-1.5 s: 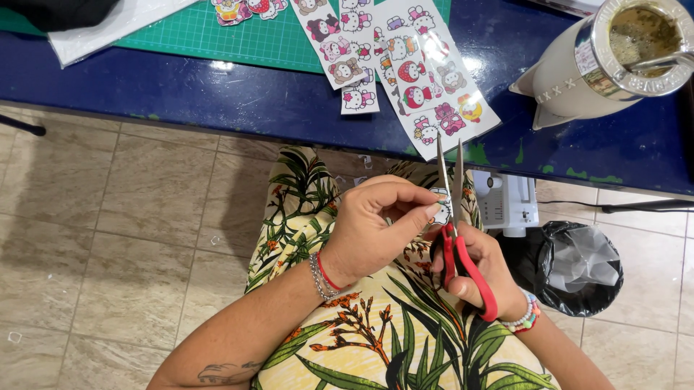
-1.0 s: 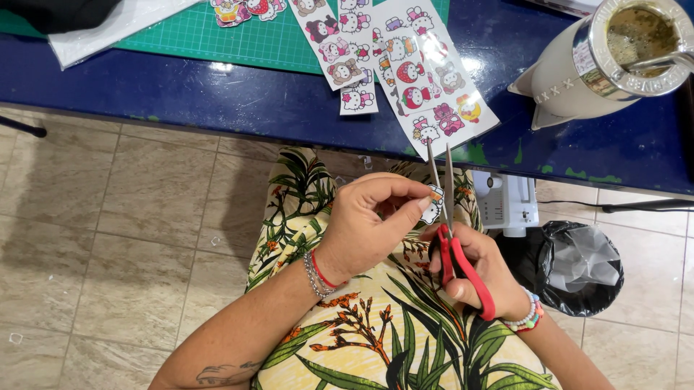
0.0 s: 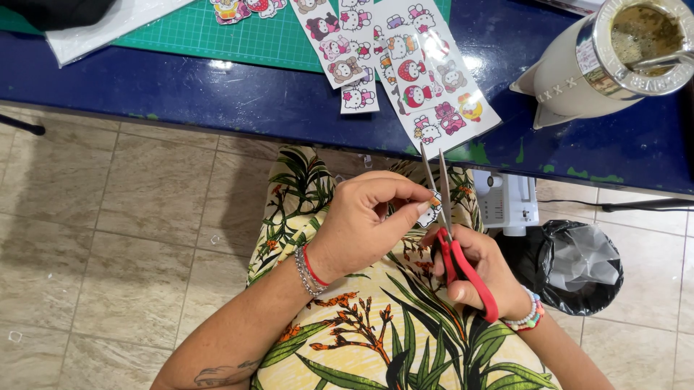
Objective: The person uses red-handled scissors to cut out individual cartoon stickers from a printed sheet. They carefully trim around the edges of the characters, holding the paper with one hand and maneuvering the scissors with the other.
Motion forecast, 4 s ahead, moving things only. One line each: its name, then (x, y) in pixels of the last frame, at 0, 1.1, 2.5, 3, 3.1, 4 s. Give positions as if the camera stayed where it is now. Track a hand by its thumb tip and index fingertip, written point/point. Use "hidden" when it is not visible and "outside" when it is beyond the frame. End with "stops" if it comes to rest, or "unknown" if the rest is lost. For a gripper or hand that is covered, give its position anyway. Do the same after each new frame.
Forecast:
left hand: (425, 204)/(430, 200) (442, 209)/(437, 191) (431, 203)/(430, 190) stops

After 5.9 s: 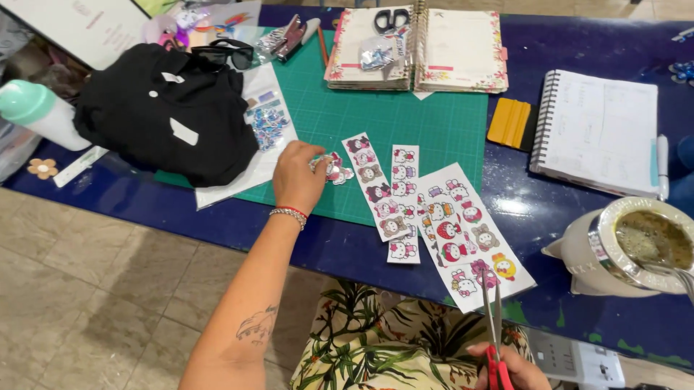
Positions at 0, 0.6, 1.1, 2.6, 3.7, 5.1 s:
small trimmed Hello Kitty sticker: (329, 165) (338, 181) stops
short strip with strawberry stickers: (447, 232) (448, 250) (465, 289) (475, 278) (486, 284) (480, 282)
orange Hello Kitty sticker with white margin: (438, 211) (436, 244) (434, 277) (447, 274) (457, 287) (457, 355)
left hand: (325, 160)/(323, 151) (449, 243)/(457, 214) (452, 279)/(432, 255) (451, 276)/(443, 262) (460, 285)/(459, 266) (459, 360)/(462, 341)
right hand: (485, 373)/(471, 347) outside/(474, 363) outside/(445, 358) outside/(451, 338) (458, 365)/(453, 340) outside/(457, 377)

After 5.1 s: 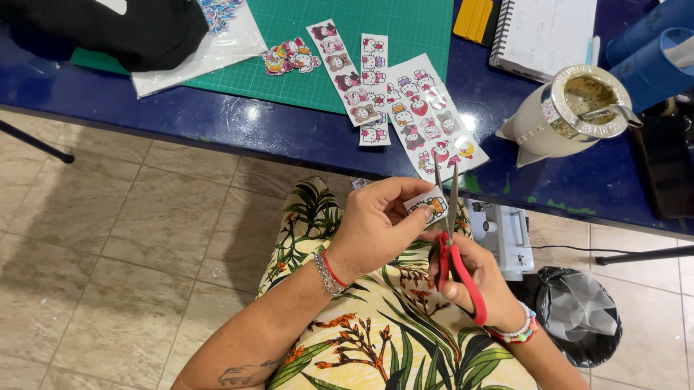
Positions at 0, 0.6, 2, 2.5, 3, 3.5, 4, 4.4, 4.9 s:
orange Hello Kitty sticker with white margin: (428, 207) (430, 208) (427, 211) (426, 210) (428, 208) (432, 204) (425, 196) (419, 197) (441, 198)
left hand: (431, 210)/(434, 195) (433, 211)/(434, 193) (425, 211)/(427, 192) (424, 210)/(427, 191) (424, 203)/(432, 195) (427, 208)/(427, 198) (432, 206)/(424, 180) (419, 197)/(431, 166) (441, 207)/(448, 193)
right hand: (446, 286)/(423, 237) (448, 284)/(425, 237) (446, 293)/(432, 257) (442, 290)/(430, 262) (439, 286)/(428, 257) (439, 275)/(430, 245) (445, 268)/(434, 240) (451, 293)/(421, 248) (450, 281)/(426, 253)

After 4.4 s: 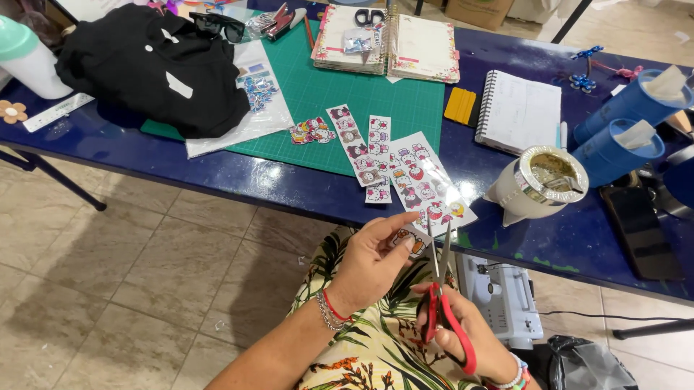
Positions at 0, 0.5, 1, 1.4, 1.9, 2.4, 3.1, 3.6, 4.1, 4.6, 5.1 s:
orange Hello Kitty sticker with white margin: (410, 242) (427, 242) (412, 231) (407, 237) (419, 247) (427, 247) (421, 241) (423, 243) stops
left hand: (410, 242)/(419, 215) (427, 249)/(433, 238) (412, 243)/(416, 229) (408, 249)/(411, 235) (421, 258)/(422, 241) (427, 260)/(428, 243) (418, 252)/(416, 238) (422, 256)/(420, 248) (417, 248)/(417, 236) (419, 253)/(422, 241) (423, 256)/(420, 244)
right hand: (438, 328)/(414, 291) (436, 316)/(419, 294) (421, 301)/(408, 266) (417, 307)/(404, 273) (426, 318)/(414, 284) (435, 316)/(420, 287) (434, 319)/(420, 290) (436, 317)/(420, 287) (435, 319)/(422, 290) (437, 318)/(419, 283) (439, 315)/(424, 289)

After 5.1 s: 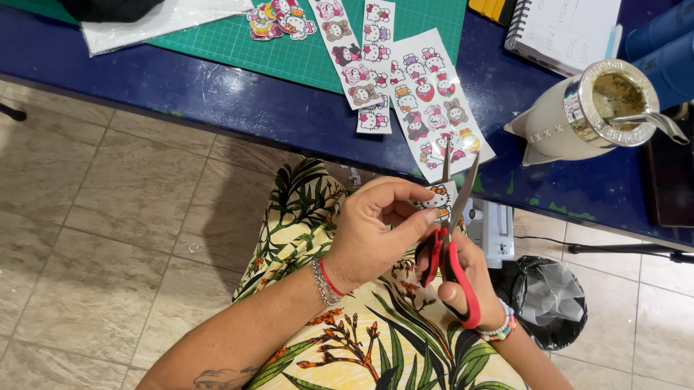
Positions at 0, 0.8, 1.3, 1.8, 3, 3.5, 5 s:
orange Hello Kitty sticker with white margin: (438, 200) (436, 198) (438, 203) (442, 202) (438, 207) (436, 209) (422, 196)
left hand: (431, 214)/(429, 199) (427, 208)/(423, 187) (428, 211)/(430, 195) (436, 214)/(430, 200) (425, 209)/(431, 199) (424, 211)/(432, 200) (419, 207)/(415, 180)

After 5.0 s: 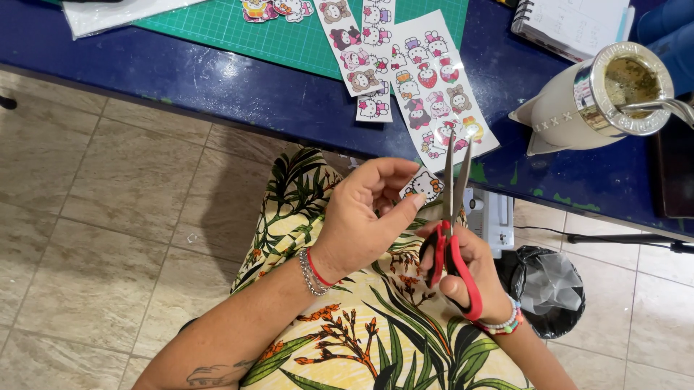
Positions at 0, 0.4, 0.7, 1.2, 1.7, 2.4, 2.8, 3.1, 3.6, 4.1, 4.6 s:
orange Hello Kitty sticker with white margin: (423, 187) (429, 198) (430, 200) (433, 198) (433, 199) (438, 199) (436, 205) stops
left hand: (419, 199)/(416, 171) (417, 199)/(433, 180) (417, 198)/(433, 180) (418, 197)/(434, 179) (419, 198)/(435, 179) (430, 203)/(436, 180) (425, 203)/(436, 189) (423, 204)/(437, 188) (426, 203)/(438, 188) (423, 203)/(427, 177) (423, 207)/(424, 188)

